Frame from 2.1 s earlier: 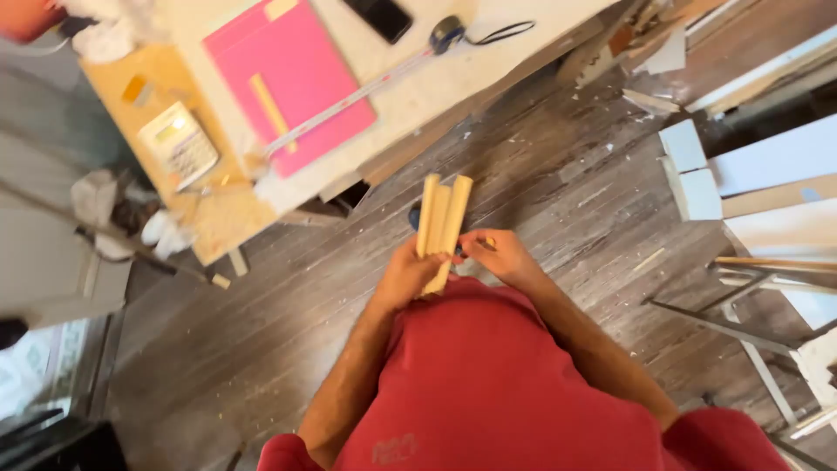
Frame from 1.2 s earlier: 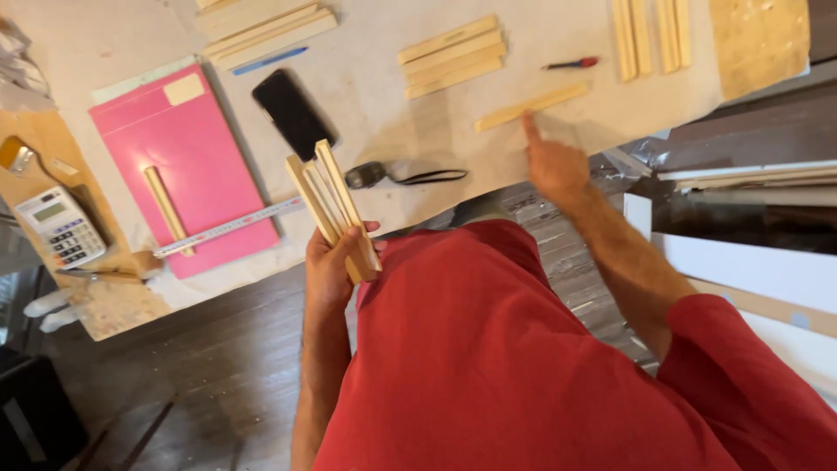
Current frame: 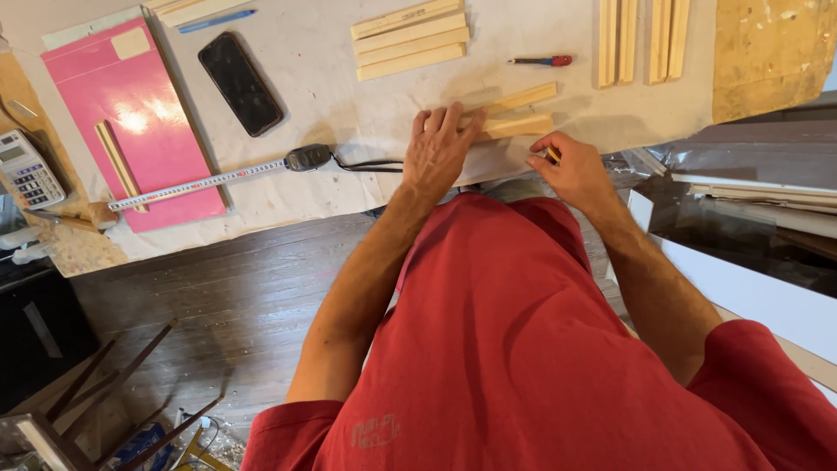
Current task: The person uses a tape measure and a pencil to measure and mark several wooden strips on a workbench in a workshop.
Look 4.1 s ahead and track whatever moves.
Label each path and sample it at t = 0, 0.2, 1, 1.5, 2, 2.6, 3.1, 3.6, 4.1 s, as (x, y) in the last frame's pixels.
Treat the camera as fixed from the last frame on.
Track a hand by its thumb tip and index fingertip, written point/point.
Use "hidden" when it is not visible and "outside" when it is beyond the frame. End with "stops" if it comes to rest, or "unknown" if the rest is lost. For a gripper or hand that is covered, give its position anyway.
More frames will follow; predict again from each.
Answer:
bundle of short wooden strips: (500, 130) (498, 133) (488, 134) (482, 138) (474, 143) (464, 132) outside hidden hidden
single short wooden strip: (506, 102) (506, 102) (490, 118) (479, 126) (470, 134) (466, 133) hidden hidden hidden
small wooden offcuts: (552, 154) (553, 147) (565, 123) (570, 111) stops
left hand: (468, 130)/(481, 112) (464, 142)/(488, 123) (458, 151)/(456, 107) (450, 147)/(452, 131) (449, 147)/(450, 140) (436, 137)/(441, 134) (402, 95)/(395, 118) (426, 102)/(422, 134) (426, 104)/(421, 138)
right hand: (529, 156)/(534, 148) (528, 159)/(547, 148) (552, 132)/(558, 111) (499, 147)/(492, 108) (488, 143)/(489, 125) (483, 133)/(478, 120) outside unknown

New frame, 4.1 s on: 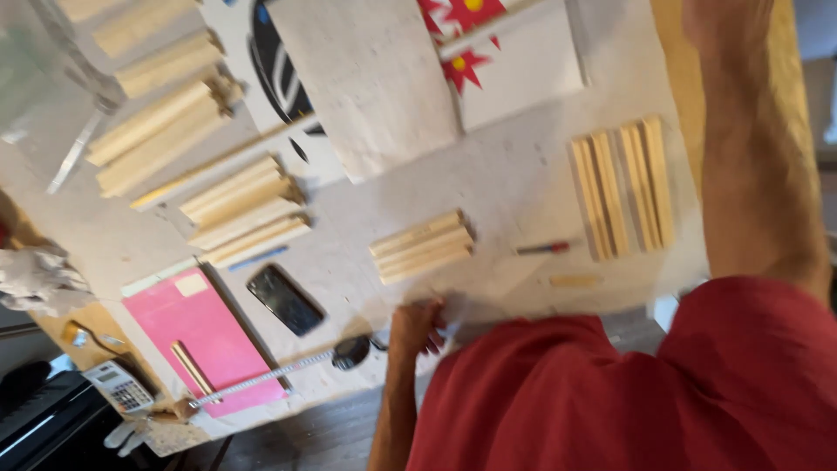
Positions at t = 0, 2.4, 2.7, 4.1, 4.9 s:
stack of four short wooden strips: (421, 247) (421, 247) (424, 269) hidden hidden
red and black marking pen: (544, 249) (544, 249) (544, 249) (544, 249) (581, 260)
left hand: (443, 303)/(444, 329) (444, 295)/(445, 323) (447, 293)/(447, 322) (451, 289)/(451, 319) (449, 356)/(454, 361)
right hand: (683, 19)/outside (440, 217)/(424, 171) (430, 261)/(429, 256) unknown

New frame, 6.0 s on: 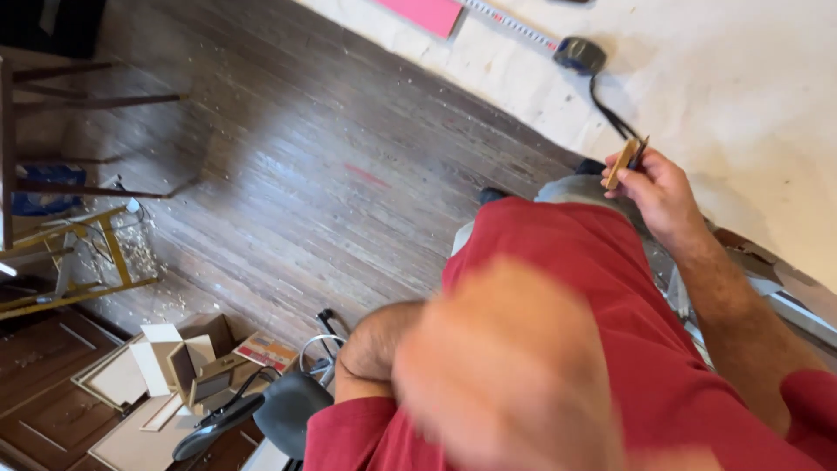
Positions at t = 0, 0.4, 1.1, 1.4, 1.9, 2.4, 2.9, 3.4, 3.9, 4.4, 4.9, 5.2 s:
small wooden offcuts: (620, 164) (489, 161) outside outside stops
red and black marking pen: (638, 154) (503, 148) outside outside hidden hidden hidden hidden hidden hidden hidden hidden
long wooden strip: hidden hidden hidden hidden hidden hidden (26, 232) (26, 232) (9, 216) outside (116, 294) (165, 299)
medium wooden strip: hidden hidden hidden hidden hidden hidden hidden outside outside outside outside (26, 270)
shorter medium wooden strip: hidden hidden hidden hidden hidden hidden hidden outside outside outside outside (20, 259)
left hand: (606, 274)/(604, 279) (485, 161)/(474, 146) (332, 56)/(319, 43) (320, 35)/(313, 21) (306, 211)/(311, 220) (310, 290)/(317, 291) (228, 309)/(234, 304) (64, 290)/(73, 290) outside outside/(8, 275) (73, 293)/(86, 295) (107, 254)/(120, 253)
right hand: (618, 173)/(610, 161) (491, 173)/(478, 174) outside outside outside (171, 228)/(178, 225) (79, 265)/(86, 262) outside/(0, 265) (9, 261)/(31, 247) outside (69, 302)/(74, 305) (129, 303)/(135, 311)

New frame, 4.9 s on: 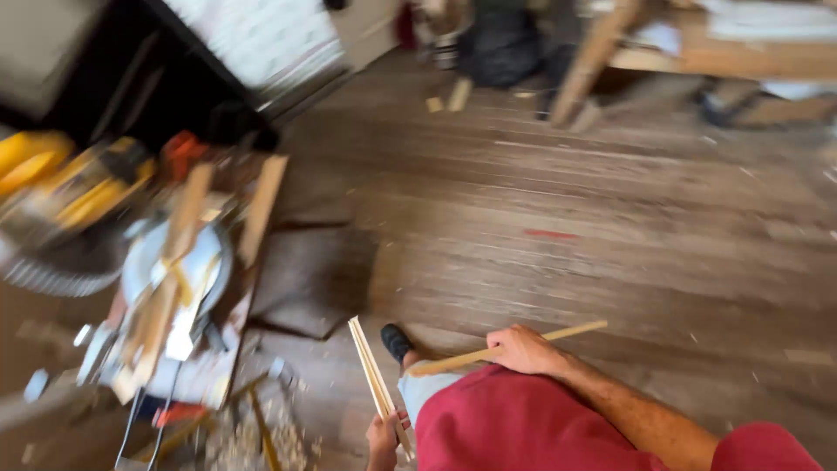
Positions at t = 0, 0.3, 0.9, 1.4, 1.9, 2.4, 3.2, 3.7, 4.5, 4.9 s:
long wooden strip: (510, 348) (581, 320) (748, 239) (832, 192) outside outside outside stops
medium wooden strip: (383, 386) (490, 278) outside outside outside outside outside outside outside outside
shorter medium wooden strip: (371, 375) (501, 256) outside outside outside outside outside outside outside outside
left hand: (394, 407)/(404, 410) (474, 304)/(473, 309) outside outside outside outside outside outside outside outside
right hand: (490, 356)/(501, 356) (596, 309)/(611, 315) outside/(806, 164) outside outside outside outside outside outside outside

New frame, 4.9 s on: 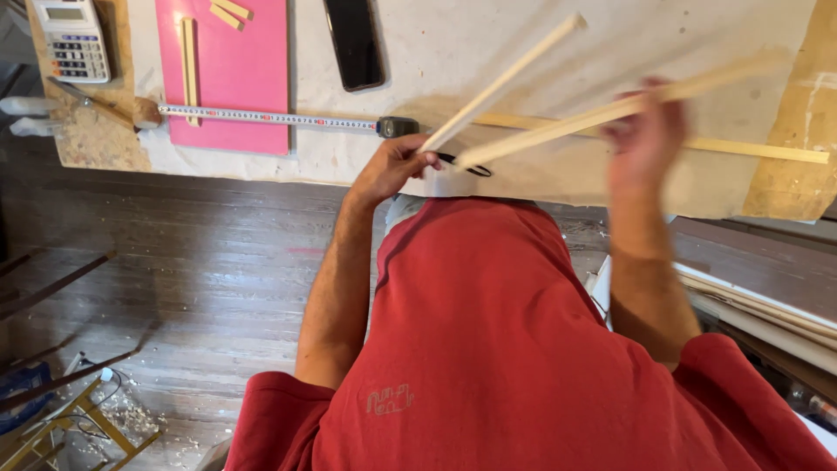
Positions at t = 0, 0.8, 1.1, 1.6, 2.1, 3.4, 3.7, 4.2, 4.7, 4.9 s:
medium wooden strip: (621, 109) (677, 50) stops
shorter medium wooden strip: (498, 86) (531, 121) (533, 132) (555, 143) (585, 166) (565, 154) stops
black tape measure with extended blade: (398, 127) (398, 127) (398, 127) (398, 127) (398, 127) (381, 128) (379, 121) (417, 211) (443, 237) (412, 206)
left hand: (435, 154)/(440, 161) (434, 136)/(431, 118) (431, 144)/(430, 126) (446, 171)/(455, 163) (415, 200)/(423, 181) (174, 127)/(167, 106) (154, 107)/(174, 98) (131, 79)/(127, 60) (112, 27)/outside (202, 97)/(218, 106)
right hand: (640, 93)/(647, 83) (626, 107)/(615, 99) (626, 118)/(615, 109) (579, 134)/(573, 114) (574, 172)/(569, 153) (367, 144)/(369, 102) (371, 129)/(375, 115) (425, 213)/(428, 210) (423, 234)/(430, 234) (399, 187)/(399, 192)

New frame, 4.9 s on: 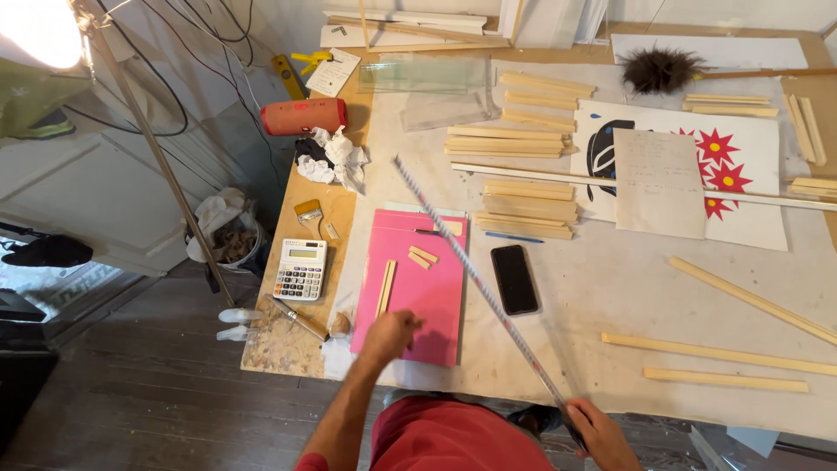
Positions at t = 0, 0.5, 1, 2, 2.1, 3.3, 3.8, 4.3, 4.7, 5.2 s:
black tape measure with extended blade: (575, 427) (560, 411) (556, 412) (555, 413) (556, 414) (557, 410) stops
left hand: (418, 321)/(422, 328) (430, 334)/(427, 353) (431, 335)/(427, 352) (431, 331)/(424, 357) (430, 331)/(425, 355) (428, 327)/(426, 351) (433, 333)/(424, 357) stops
right hand: (568, 406)/(561, 411) (559, 390)/(551, 393) (554, 393)/(547, 394) (557, 394)/(549, 392) (558, 394)/(549, 393) (559, 394)/(551, 390) (554, 393)/(551, 392) (555, 395)/(545, 391) stops

